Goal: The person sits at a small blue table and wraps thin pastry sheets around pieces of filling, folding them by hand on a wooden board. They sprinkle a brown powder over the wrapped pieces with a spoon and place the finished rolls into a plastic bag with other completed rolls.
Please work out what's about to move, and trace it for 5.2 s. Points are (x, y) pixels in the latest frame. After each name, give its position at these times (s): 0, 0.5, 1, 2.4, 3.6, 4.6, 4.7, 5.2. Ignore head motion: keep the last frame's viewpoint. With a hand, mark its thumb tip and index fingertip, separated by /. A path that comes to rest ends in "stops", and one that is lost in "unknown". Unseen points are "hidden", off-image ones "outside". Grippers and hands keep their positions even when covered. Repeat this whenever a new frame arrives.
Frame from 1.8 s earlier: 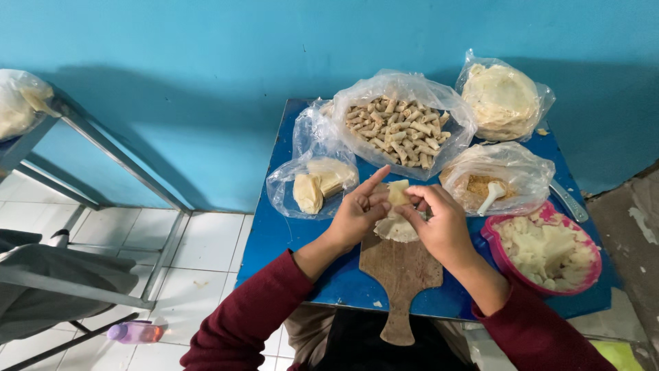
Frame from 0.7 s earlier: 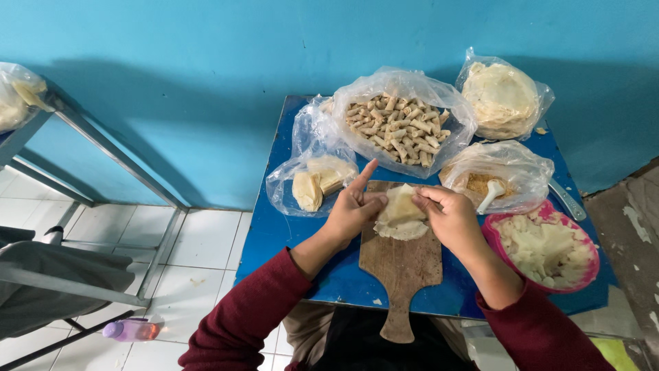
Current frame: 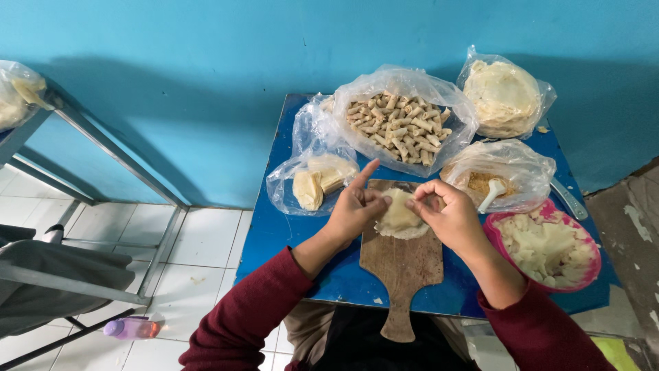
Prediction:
thin pastry sheet: (398, 209) (359, 184) (373, 194) (387, 201) (403, 216) (407, 230) stops
left hand: (388, 201)/(376, 161) (351, 177)/(341, 149) (369, 185)/(362, 156) (377, 195)/(386, 181) (396, 214)/(406, 214) (386, 239)/(400, 217) (384, 241)/(400, 216) (379, 243)/(389, 216)
right hand: (408, 204)/(416, 200) (394, 227)/(403, 226) (400, 224)/(417, 215) (403, 231)/(411, 221) (415, 210)/(412, 193) (418, 233)/(427, 228) stops

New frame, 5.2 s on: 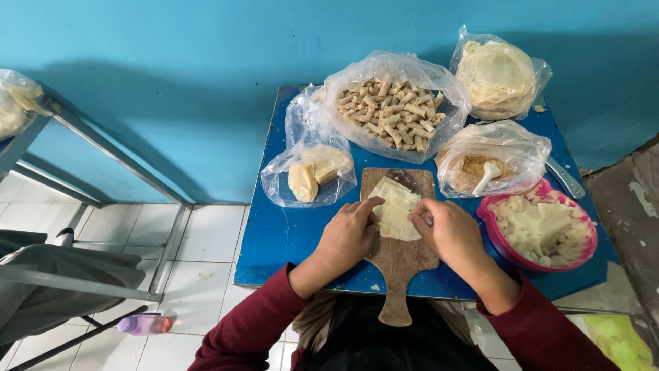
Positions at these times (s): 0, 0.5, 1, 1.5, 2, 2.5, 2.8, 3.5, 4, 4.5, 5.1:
thin pastry sheet: hidden hidden hidden hidden hidden hidden hidden (311, 162) (339, 224) (369, 238) (350, 225)
left hand: (372, 228)/(381, 200) (384, 223)/(374, 219) (383, 227)/(382, 223) (382, 235)/(378, 226) (382, 226)/(373, 225) (314, 193)/(318, 190) (307, 173)/(301, 173) (267, 177)/(273, 177) (321, 210)/(332, 213) (345, 220)/(353, 225) (349, 229)/(344, 211)
right hand: (410, 218)/(419, 214) (411, 218)/(420, 212) (410, 218)/(418, 212) (411, 221)/(417, 218) (411, 219)/(417, 216) (423, 203)/(430, 190) (417, 205)/(423, 192) (313, 167)/(312, 144) (336, 210)/(330, 199) (389, 238)/(388, 229) (406, 232)/(406, 215)

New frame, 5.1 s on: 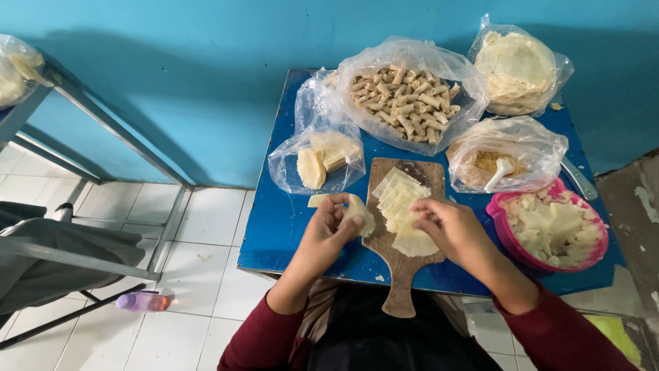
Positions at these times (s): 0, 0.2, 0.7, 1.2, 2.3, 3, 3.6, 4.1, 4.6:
thin pastry sheet: (357, 214) (366, 221) (413, 235) (413, 242) stops
left hand: (357, 219)/(353, 200) (371, 228)/(369, 207) (407, 243)/(402, 219) (407, 258)/(396, 235) (417, 341)/(412, 298) (388, 244)/(386, 217) (388, 234)/(380, 201) stops
right hand: (414, 223)/(414, 207) (414, 223)/(417, 204) (420, 239)/(422, 215) (444, 246)/(459, 211) (521, 267)/(537, 249) (458, 264)/(456, 243) (437, 239)/(415, 222) (437, 232)/(395, 220) (436, 215)/(395, 201)

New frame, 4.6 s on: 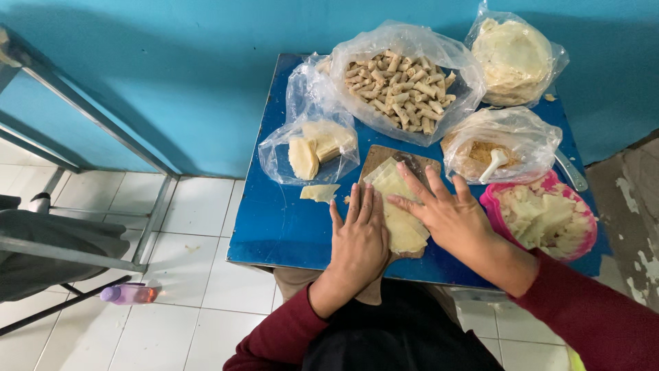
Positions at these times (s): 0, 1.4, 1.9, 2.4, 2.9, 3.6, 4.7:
left hand: (382, 227)/(374, 192) (382, 210)/(375, 180) (380, 209)/(373, 179) (381, 210)/(374, 180) (381, 208)/(374, 179) (374, 222)/(375, 193) (374, 223)/(374, 194)
right hand: (430, 206)/(389, 191) (435, 186)/(395, 177) (426, 161)/(391, 149) (428, 169)/(397, 154) (420, 174)/(395, 153) (431, 241)/(392, 214) (427, 223)/(400, 204)

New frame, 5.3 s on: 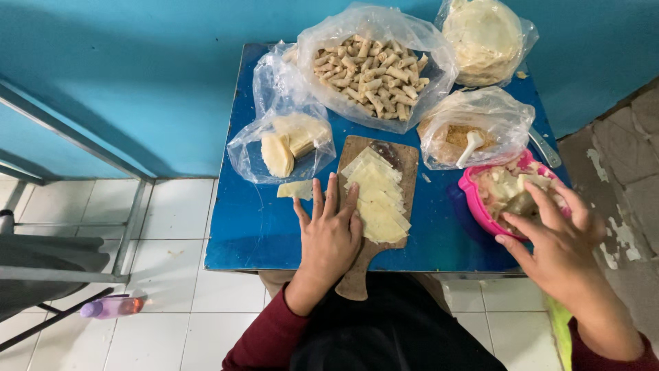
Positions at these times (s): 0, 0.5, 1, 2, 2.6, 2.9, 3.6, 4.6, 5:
white plastic spoon: (471, 146) (471, 146) (471, 146) (471, 146) (471, 146) (471, 146) (471, 146) (489, 128) (496, 121)
left hand: (355, 215)/(354, 185) (354, 214)/(354, 186) (354, 214)/(352, 184) (352, 215)/(352, 184) (354, 214)/(352, 185) (355, 214)/(353, 185) (354, 215)/(352, 184) (365, 207)/(354, 172) (444, 151)/(450, 128)
right hand: (502, 243)/(509, 222) (498, 239)/(516, 233) (401, 209)/(368, 191) (403, 187)/(366, 180) (413, 221)/(371, 215) (436, 220)/(405, 218) (418, 246)/(389, 229) (464, 149)/(468, 151) (510, 112)/(520, 85)

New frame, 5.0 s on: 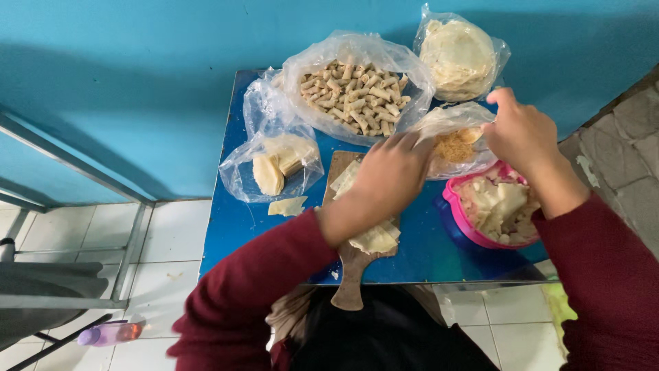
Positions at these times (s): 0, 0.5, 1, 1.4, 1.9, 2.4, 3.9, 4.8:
plastic bag of brown powder: (454, 142) (469, 146) (460, 145) (456, 145) (456, 151) (465, 161) (470, 142) (455, 140)
white plastic spoon: (475, 134) (489, 134) (494, 126) (494, 126) (495, 127) hidden (479, 140) (474, 145)
left hand: (423, 165)/(427, 143) (453, 131)/(452, 122) (442, 111)/(448, 100) (432, 129)/(424, 123) (431, 108)/(435, 91) (470, 126)/(470, 126) (458, 167)/(458, 131) unknown
right hand: (487, 125)/(494, 100) (504, 124)/(497, 121) (508, 119)/(508, 125) (504, 122)/(509, 126) (503, 125)/(511, 134) (507, 142)/(504, 132) (491, 138)/(490, 132) (488, 131)/(490, 131)

